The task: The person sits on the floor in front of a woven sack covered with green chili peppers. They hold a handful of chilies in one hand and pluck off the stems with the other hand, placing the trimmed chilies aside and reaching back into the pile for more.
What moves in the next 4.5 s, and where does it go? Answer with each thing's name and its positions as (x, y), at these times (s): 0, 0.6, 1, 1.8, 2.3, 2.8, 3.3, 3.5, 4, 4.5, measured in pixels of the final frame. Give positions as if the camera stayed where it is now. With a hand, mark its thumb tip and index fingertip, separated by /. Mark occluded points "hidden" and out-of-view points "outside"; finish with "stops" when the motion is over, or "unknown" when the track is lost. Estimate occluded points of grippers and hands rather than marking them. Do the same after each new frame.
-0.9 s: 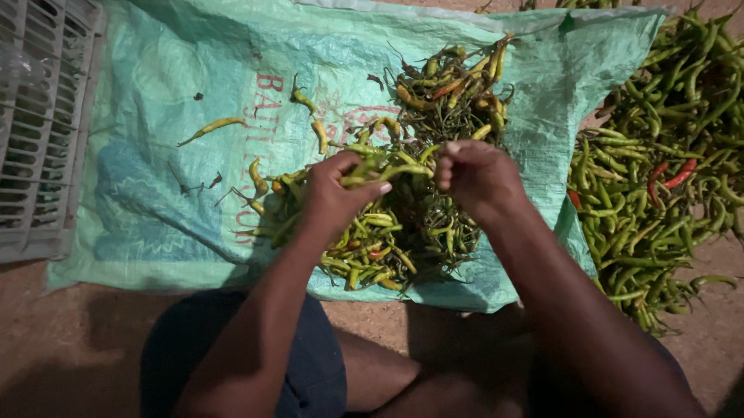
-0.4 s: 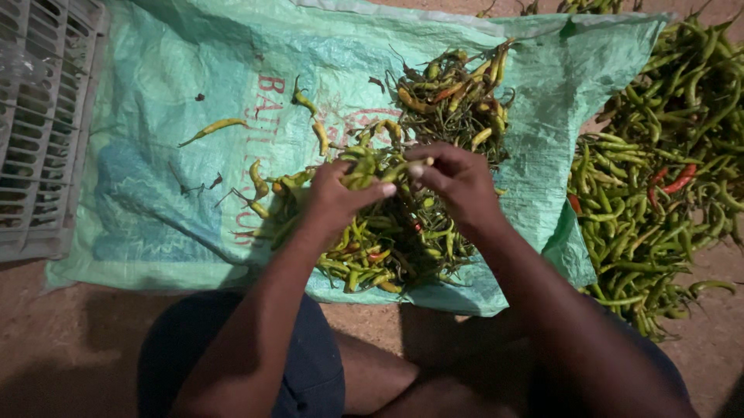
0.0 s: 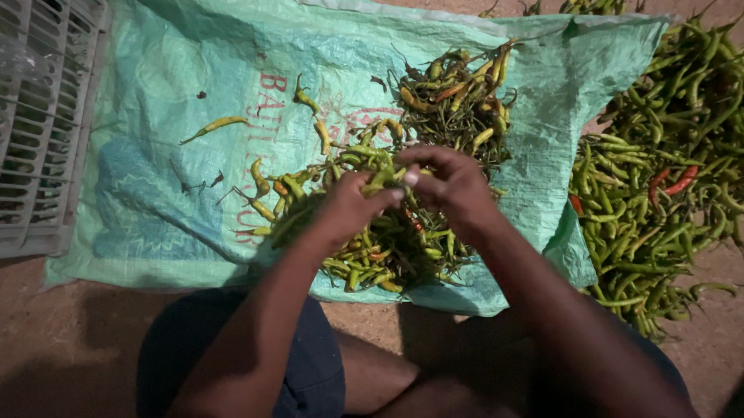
handful of green chili peppers: (381, 180) (394, 185) (392, 183) (368, 178) (366, 174) (387, 172) (393, 177) (382, 182) (368, 183) (376, 184)
left hand: (399, 195)/(393, 195) (411, 200)/(396, 218) (414, 197)/(402, 206) (385, 175)/(383, 165) (382, 170)/(382, 158) (379, 190)/(379, 163) (395, 190)/(385, 164) (396, 177)/(392, 169) (354, 151)/(372, 149) (371, 165)/(405, 149)
right hand: (414, 174)/(410, 163) (441, 149)/(454, 158) (415, 171)/(411, 180) (396, 188)/(400, 197) (417, 163)/(429, 170) (399, 185)/(401, 189) (432, 169)/(439, 169) (446, 149)/(457, 158) (412, 170)/(413, 177) (394, 202)/(397, 188)

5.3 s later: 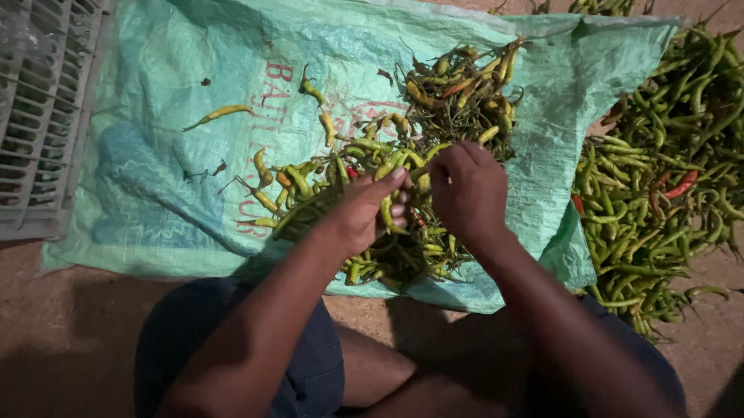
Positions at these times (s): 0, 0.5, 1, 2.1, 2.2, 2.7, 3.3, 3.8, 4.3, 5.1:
handful of green chili peppers: (392, 186) (387, 191) (396, 187) (396, 175) (395, 177) (398, 174) (390, 181) (392, 181) (387, 169) (382, 171)
left hand: (398, 170)/(404, 185) (387, 174)/(406, 182) (391, 171)/(413, 184) (408, 183)/(412, 184) (408, 183)/(412, 186) (411, 182)/(414, 184) (388, 198)/(395, 177) (403, 213)/(406, 176) (395, 168)/(405, 170) (380, 160)/(401, 170)
right hand: (435, 162)/(443, 165) (414, 179)/(408, 168) (426, 168)/(426, 165) (423, 164)/(425, 156) (419, 167)/(423, 163) (431, 163)/(441, 169) (395, 196)/(405, 180) (407, 196)/(406, 184) (424, 173)/(422, 173) (395, 194)/(406, 180)

